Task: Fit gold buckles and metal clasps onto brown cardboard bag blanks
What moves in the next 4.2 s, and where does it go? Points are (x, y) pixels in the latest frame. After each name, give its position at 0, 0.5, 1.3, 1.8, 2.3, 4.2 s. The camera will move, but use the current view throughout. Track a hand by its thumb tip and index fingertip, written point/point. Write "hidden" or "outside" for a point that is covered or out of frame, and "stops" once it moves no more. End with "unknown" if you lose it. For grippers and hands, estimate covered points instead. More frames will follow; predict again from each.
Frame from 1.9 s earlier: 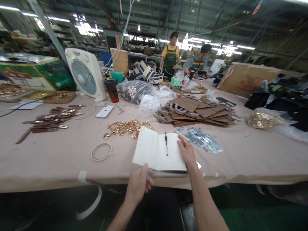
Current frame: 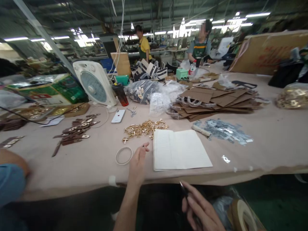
black pen: (190, 201) (183, 152) (174, 156) (174, 156) (185, 158) (199, 173)
left hand: (143, 148)/(148, 152) (166, 177)/(169, 170) (166, 182)/(168, 174) (166, 182)/(168, 174) (165, 182)/(168, 174) (193, 166)/(194, 162)
right hand: (188, 198)/(180, 185) (174, 155)/(171, 153) (165, 159)/(166, 161) (165, 159)/(166, 162) (175, 157)/(175, 159) (209, 181)/(201, 175)

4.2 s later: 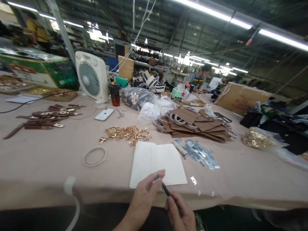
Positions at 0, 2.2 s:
white notebook: (157, 164) (150, 198)
right hand: (172, 198)/(167, 192) (178, 218)/(165, 194)

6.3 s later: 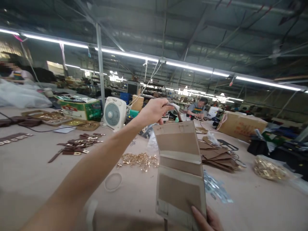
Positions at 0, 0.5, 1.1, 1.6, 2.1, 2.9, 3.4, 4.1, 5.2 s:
brown bag blank with handles: (180, 170) (191, 201) (185, 206) (179, 212) (200, 225) outside (171, 227) (174, 212) (174, 212)
left hand: (173, 108)/(169, 113) (164, 135)/(163, 134) (160, 148)/(152, 148) (136, 180)/(132, 161) outside/(159, 203) (170, 211)/(160, 191) (165, 221)/(160, 197) (116, 190)/(120, 183) (121, 186)/(123, 188)

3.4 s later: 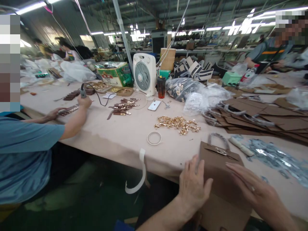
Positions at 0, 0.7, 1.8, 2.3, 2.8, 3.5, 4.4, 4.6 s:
brown bag blank with handles: (224, 192) (228, 181) stops
left hand: (212, 182)/(205, 160) (157, 145)/(160, 140) (162, 142)/(163, 144) (161, 142)/(164, 137) (194, 131)/(195, 126) (207, 130)/(207, 130) (221, 143)/(216, 139) (221, 143)/(217, 139)
right hand: (235, 179)/(227, 167) (162, 143)/(160, 140) (165, 144)/(164, 144) (190, 142)/(189, 144) (217, 142)/(215, 142) (220, 142)/(217, 141) (227, 143)/(223, 140) (226, 142)/(223, 140)

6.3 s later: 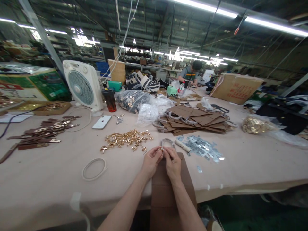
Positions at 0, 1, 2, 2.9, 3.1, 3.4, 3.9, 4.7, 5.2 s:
left hand: (162, 152)/(161, 148) (165, 153)/(164, 147) (162, 151)/(164, 147) (161, 150)/(162, 147) (162, 151)/(163, 147) (162, 151)/(163, 147) (162, 152)/(163, 149) (164, 154)/(166, 150) (165, 155)/(167, 150)
right hand: (165, 151)/(163, 148) (168, 149)/(167, 148) (166, 151)/(165, 151) (165, 152)/(164, 153) (167, 152)/(165, 150) (167, 152)/(164, 151) (168, 152)/(165, 152) (173, 151)/(166, 149) (173, 151)/(167, 149)

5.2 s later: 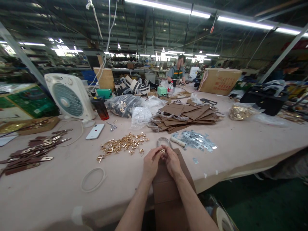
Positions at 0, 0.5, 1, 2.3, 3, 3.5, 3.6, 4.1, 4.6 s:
brown bag blank with handles: (171, 192) (171, 192) (171, 192) (173, 194) (173, 188) stops
small gold clasp: (163, 151) (162, 152) (163, 151) (177, 155) (176, 155) (173, 154) (172, 154) (170, 156) (169, 157)
left hand: (161, 153)/(162, 148) (161, 153)/(163, 150) (162, 153)/(163, 150) (157, 153)/(159, 153) (157, 157)/(161, 155) (158, 157)/(164, 153) (158, 157)/(164, 153) (158, 157)/(161, 154) (159, 158)/(160, 154)
right hand: (168, 148)/(162, 147) (165, 150)/(162, 150) (167, 149)/(164, 148) (177, 158)/(177, 154) (176, 157)/(176, 153) (174, 156)/(173, 152) (174, 156)/(173, 152) (174, 158)/(171, 156) (173, 158)/(169, 156)

